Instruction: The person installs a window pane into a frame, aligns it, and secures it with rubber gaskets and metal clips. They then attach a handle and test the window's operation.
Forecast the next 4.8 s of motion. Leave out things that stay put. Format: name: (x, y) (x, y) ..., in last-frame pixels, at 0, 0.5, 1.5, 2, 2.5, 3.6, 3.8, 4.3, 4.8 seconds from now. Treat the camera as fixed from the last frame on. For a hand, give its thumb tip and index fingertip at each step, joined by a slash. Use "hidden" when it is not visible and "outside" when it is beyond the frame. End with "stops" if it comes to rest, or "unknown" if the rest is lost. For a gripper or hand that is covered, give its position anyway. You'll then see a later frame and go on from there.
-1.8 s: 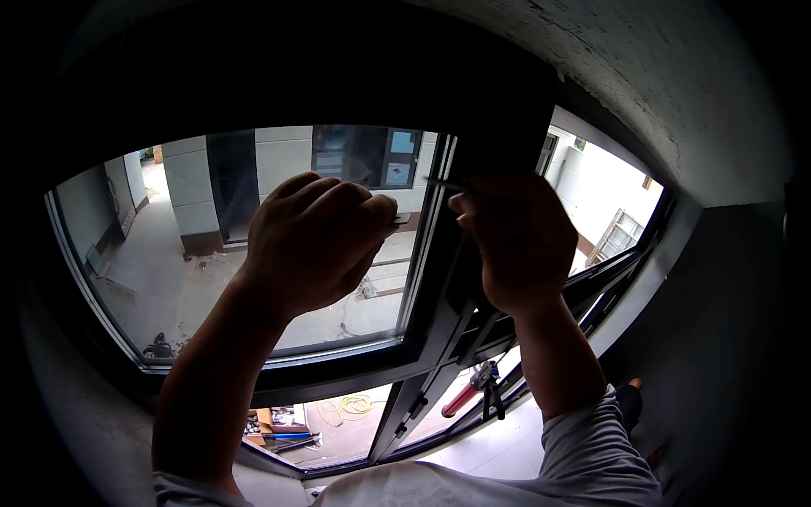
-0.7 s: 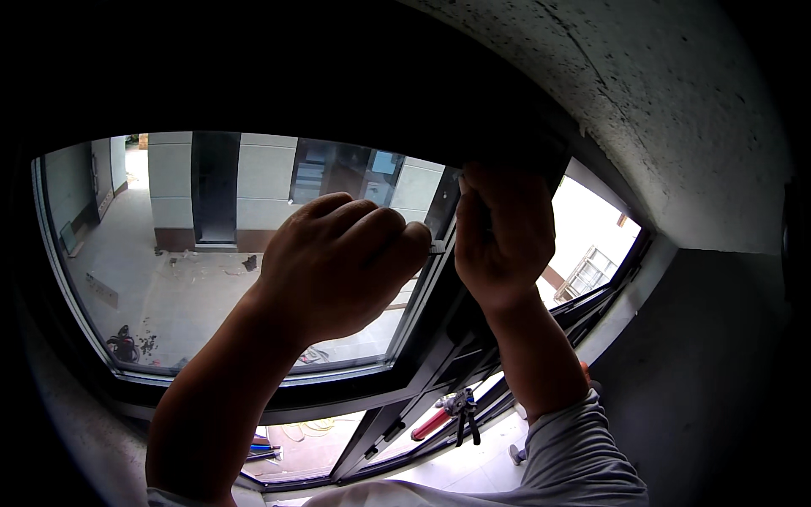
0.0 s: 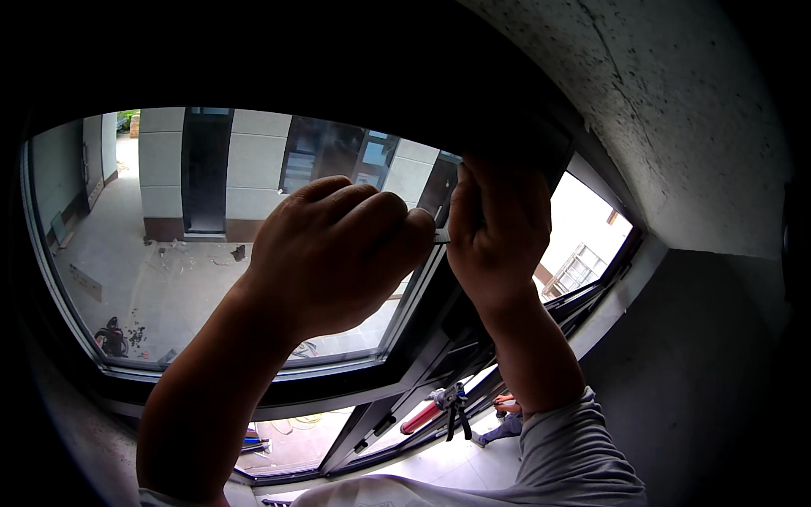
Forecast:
thin dark pry tool: hidden hidden (464, 211) (496, 208) (486, 196) (441, 192) (433, 188) stops
left hand: (407, 236)/(407, 228) (413, 237)/(410, 224) (392, 200)/(429, 159) (401, 196)/(437, 142) (401, 199)/(438, 142) (424, 139)/(408, 140) (423, 139)/(402, 138) (430, 138)/(407, 152) (431, 126)/(409, 143)
right hand: (467, 171)/(466, 148) (436, 254)/(442, 242) (471, 217)/(486, 212) (486, 179)/(492, 168) (470, 172)/(476, 164) (463, 158)/(438, 157) (446, 157)/(422, 153) (432, 155)/(424, 161) (425, 170)/(422, 174)

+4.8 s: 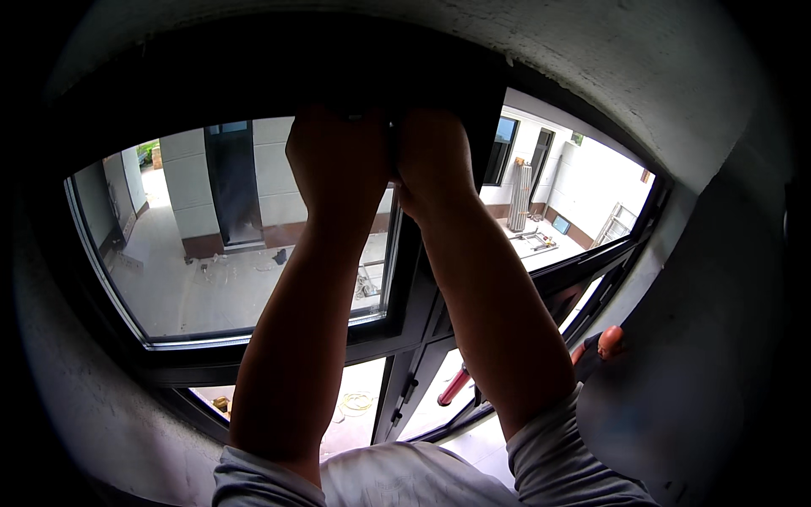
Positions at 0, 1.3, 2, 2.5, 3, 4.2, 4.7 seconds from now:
thin dark pry tool: (394, 150) (383, 214) (509, 334) hidden hidden hidden hidden
short black glazing bead: hidden hidden hidden hidden (529, 270) (278, 280) (235, 300)
left hand: (366, 100)/(355, 119) (342, 148)/(321, 148) (287, 222)/(291, 194) (274, 230)/(275, 208) (276, 234)/(280, 215) (278, 333)/(250, 300) (252, 334)/(236, 324)
right hand: (385, 139)/(385, 143) (390, 183)/(380, 184) (512, 319)/(510, 321) (526, 285)/(517, 275) (535, 269)/(532, 262) (304, 262)/(301, 250) (226, 254)/(226, 251)

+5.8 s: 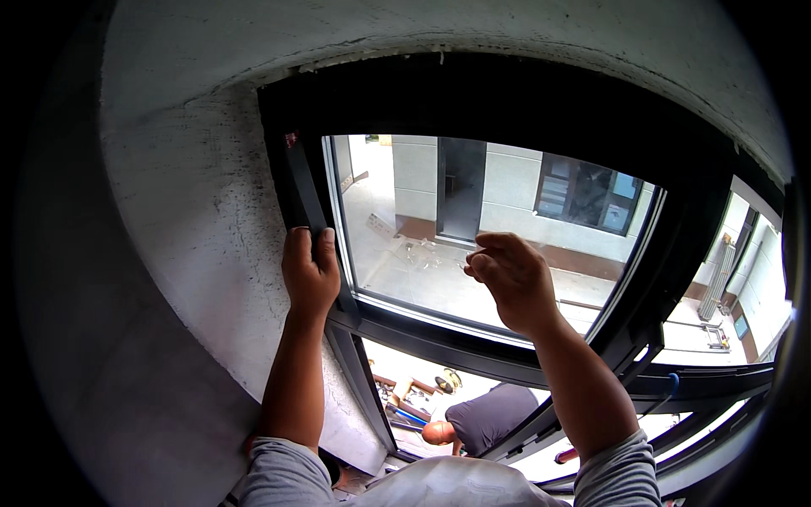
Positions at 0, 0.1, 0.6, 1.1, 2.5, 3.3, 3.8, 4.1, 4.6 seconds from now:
short black glazing bead: (313, 222) (305, 222) (499, 267) (578, 270) (330, 217) (329, 208) (324, 212) (328, 221) (337, 213)
left hand: (330, 233)/(322, 242) (320, 233)/(312, 241) (454, 287)/(453, 281) (541, 322)/(575, 296) (347, 281)/(339, 283) (341, 280)/(329, 279) (341, 279)/(330, 282) (347, 304)/(351, 297) (342, 312)/(350, 302)
right hand: (476, 261)/(475, 247) (475, 263)/(474, 247) (479, 267)/(481, 243) (542, 299)/(540, 274) (330, 220)/(357, 239) (339, 243)/(343, 240) (327, 233)/(339, 237) (390, 302)/(399, 306) (499, 359)/(502, 360)

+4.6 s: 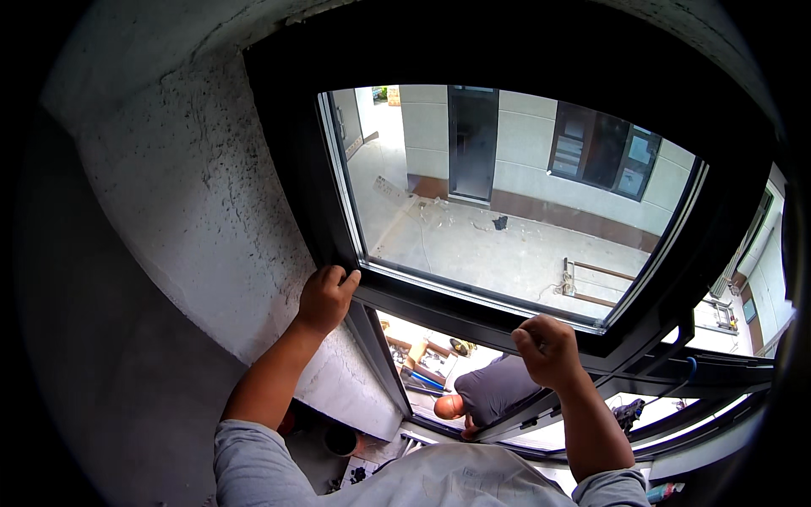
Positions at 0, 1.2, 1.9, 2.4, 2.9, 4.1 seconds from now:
short black glazing bead: hidden hidden hidden (690, 359) (692, 361) (663, 408)
left hand: (349, 284)/(357, 273) (359, 323)/(350, 320) (374, 402)/(374, 391) (377, 414)/(376, 404) (381, 414)/(379, 404) (529, 435)/(538, 421)
right hand: (517, 334)/(520, 335) (519, 350)/(522, 346) (704, 361)/(704, 359) (694, 368)/(694, 364) (693, 367)/(695, 361) (690, 407)/(701, 395)

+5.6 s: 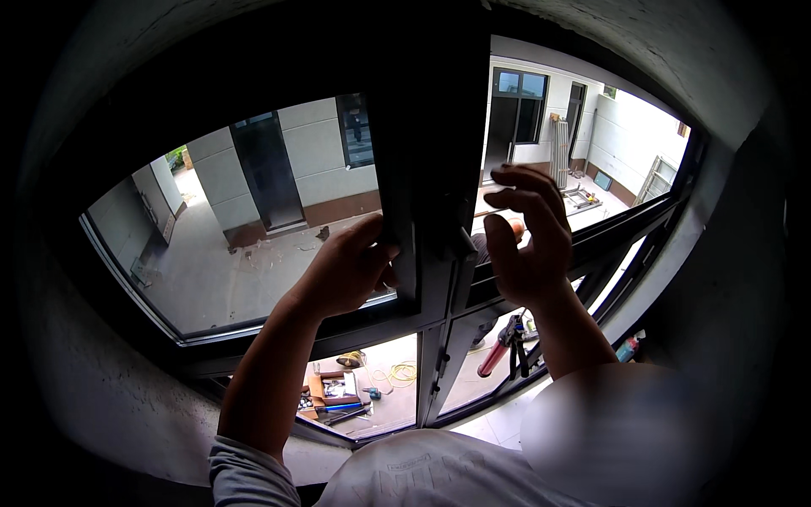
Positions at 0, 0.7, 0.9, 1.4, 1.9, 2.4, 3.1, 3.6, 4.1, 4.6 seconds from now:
short black glazing bead: (398, 215) (374, 181) (390, 187) (398, 187) (394, 179) (389, 180) (394, 198) stops
long black glazing bead: hidden hidden hidden hidden hidden hidden hidden hidden (556, 241) (566, 199)
left hand: (391, 243)/(398, 238) (401, 250)/(380, 230) (405, 250)/(390, 238) (408, 248)/(395, 246) (414, 245)/(403, 244) (412, 249)/(403, 242) (386, 340)/(378, 334) (372, 336)/(369, 334) stops
right hand: (484, 217)/(485, 197) (395, 198)/(405, 181) (398, 198)/(406, 173) (403, 190)/(412, 157) (400, 184)/(474, 109) (393, 178)/(486, 109) (548, 241)/(547, 240) (548, 246)/(541, 244) (561, 239)/(554, 236) (575, 197)/(569, 196)

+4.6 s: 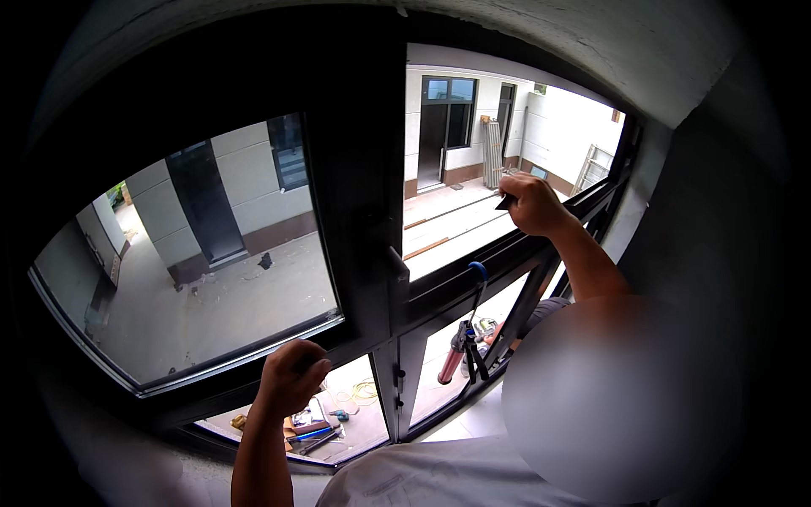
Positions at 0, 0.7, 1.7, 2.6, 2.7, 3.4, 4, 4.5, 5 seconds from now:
long black glazing bead: (508, 202) (447, 350) (280, 389) (253, 381) (244, 377) stops
left hand: (328, 363)/(322, 359) (398, 419)/(381, 383) (271, 403)/(257, 381) (221, 391)/(232, 391) (206, 389)/(217, 392) (201, 388)/(215, 396) (202, 393)/(214, 402) (183, 394)/(200, 389) (185, 396)/(198, 389)
right hand: (517, 198)/(511, 198) (510, 292)/(495, 265) (407, 345)/(402, 344) (331, 368)/(310, 360) (323, 354)/(303, 348) (318, 350)/(298, 345) (322, 351)/(303, 354) (322, 358)/(299, 357) (320, 364)/(299, 361)

